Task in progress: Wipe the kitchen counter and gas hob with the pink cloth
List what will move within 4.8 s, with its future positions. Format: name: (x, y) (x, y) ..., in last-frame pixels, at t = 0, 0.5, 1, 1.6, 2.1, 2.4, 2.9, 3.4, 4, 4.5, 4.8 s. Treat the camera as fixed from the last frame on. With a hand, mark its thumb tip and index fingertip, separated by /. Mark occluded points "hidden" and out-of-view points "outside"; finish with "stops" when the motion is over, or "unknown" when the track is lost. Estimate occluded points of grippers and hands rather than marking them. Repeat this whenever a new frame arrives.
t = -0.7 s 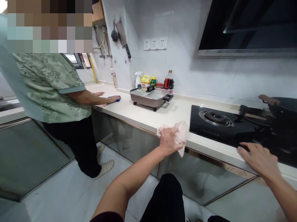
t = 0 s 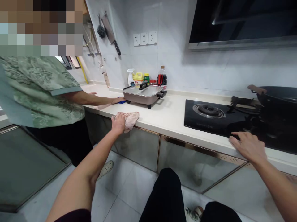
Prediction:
pink cloth: (127, 120) (163, 131) (217, 147) (157, 129) (179, 134) (212, 144) (210, 149) (206, 143) (192, 138) (282, 167) (288, 170)
right hand: (233, 136)/(232, 135) (232, 135)/(232, 134) (234, 135)/(231, 134) (234, 135)/(230, 133) (231, 132)/(229, 133) (249, 130)/(236, 129) (213, 153)/(214, 140) (193, 145)/(199, 133) (186, 141)/(188, 132) (270, 168)/(276, 154) (261, 164)/(271, 153)

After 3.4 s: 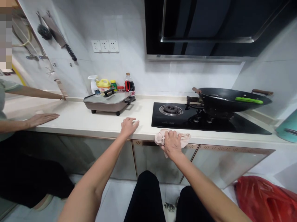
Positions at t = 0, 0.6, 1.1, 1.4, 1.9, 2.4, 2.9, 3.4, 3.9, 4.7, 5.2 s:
pink cloth: (172, 139) (161, 138) (218, 144) (221, 145) (156, 138) (179, 142) (185, 121) (175, 123) (166, 123) (186, 118) (203, 130)
right hand: (162, 145)/(165, 132) (155, 142)/(156, 133) (213, 147)/(214, 136) (208, 146)/(211, 136) (149, 138)/(147, 134) (173, 145)/(172, 134) (187, 115)/(189, 111) (180, 123)/(182, 126) (155, 125)/(159, 118) (176, 117)/(181, 114) (204, 133)/(205, 127)

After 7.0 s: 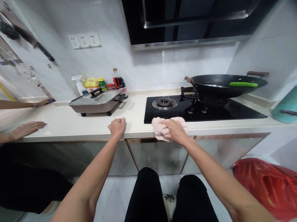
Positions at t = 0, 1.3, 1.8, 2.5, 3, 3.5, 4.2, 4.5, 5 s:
pink cloth: (167, 128) (141, 130) (179, 112) (195, 132) (197, 125) (141, 129) (170, 132) (164, 134) (103, 136)
left hand: (123, 118)/(125, 122) (125, 117)/(126, 122) (127, 118)/(127, 123) (127, 119)/(127, 124) (129, 119)/(128, 123) (125, 118)/(126, 120) (177, 139)/(175, 125) (158, 142)/(160, 127) (100, 143)/(98, 128)
right hand: (164, 134)/(160, 123) (138, 137)/(136, 128) (172, 111)/(173, 105) (197, 131)/(195, 125) (188, 125)/(194, 121) (135, 131)/(138, 120) (191, 121)/(193, 119) stops

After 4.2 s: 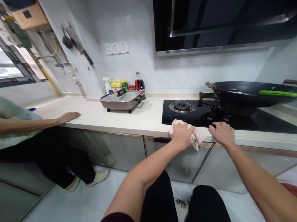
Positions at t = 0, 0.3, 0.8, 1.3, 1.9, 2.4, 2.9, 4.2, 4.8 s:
pink cloth: (187, 134) (180, 134) (124, 129) (161, 132) (185, 136) (134, 131) (130, 130) (141, 123) (142, 116)
left hand: (194, 141)/(192, 128) (174, 142)/(177, 127) (121, 135)/(121, 122) (161, 141)/(158, 123) (184, 138)/(188, 131) (129, 134)/(132, 123) (139, 132)/(136, 124) (141, 126)/(145, 119) (150, 118)/(144, 112)

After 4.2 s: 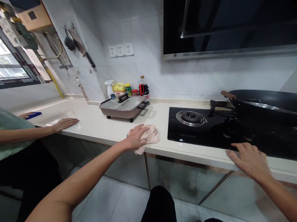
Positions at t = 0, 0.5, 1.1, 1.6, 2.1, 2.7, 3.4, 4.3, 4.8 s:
pink cloth: (145, 137) (146, 126) (157, 111) (161, 122) (159, 142) (170, 128) (170, 112) (202, 131) (200, 142)
left hand: (144, 141)/(149, 132) (155, 130)/(149, 121) (167, 109)/(160, 108) (167, 125)/(164, 120) (162, 151)/(162, 147) (179, 132)/(176, 125) (176, 112)/(173, 110) (220, 138)/(211, 126) (214, 153)/(209, 143)

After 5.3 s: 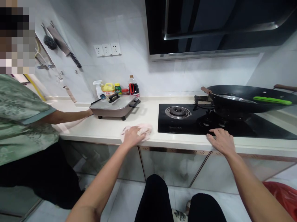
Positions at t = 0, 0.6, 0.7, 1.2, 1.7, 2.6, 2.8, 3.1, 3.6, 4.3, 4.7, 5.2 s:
pink cloth: (138, 132) (115, 134) (124, 135) (159, 139) (187, 140) (169, 142) (157, 140) (143, 140) (130, 138) (177, 142) (192, 140) (175, 141)
left hand: (144, 135)/(141, 130) (123, 133)/(119, 130) (130, 135)/(127, 131) (171, 146)/(167, 138) (201, 153)/(195, 140) (180, 154)/(175, 137) (166, 150)/(162, 137) (150, 147)/(148, 136) (132, 146)/(128, 132) (183, 151)/(182, 139) (196, 158)/(197, 143) (146, 127)/(144, 125)
right hand: (209, 134)/(210, 132) (208, 134)/(210, 132) (208, 134)/(210, 132) (209, 134)/(210, 132) (208, 134)/(209, 131) (207, 133)/(205, 127) (183, 141)/(180, 134) (181, 151)/(177, 141) (211, 151)/(214, 141) (208, 148)/(210, 141) (188, 152)/(189, 138) (168, 149)/(167, 136)

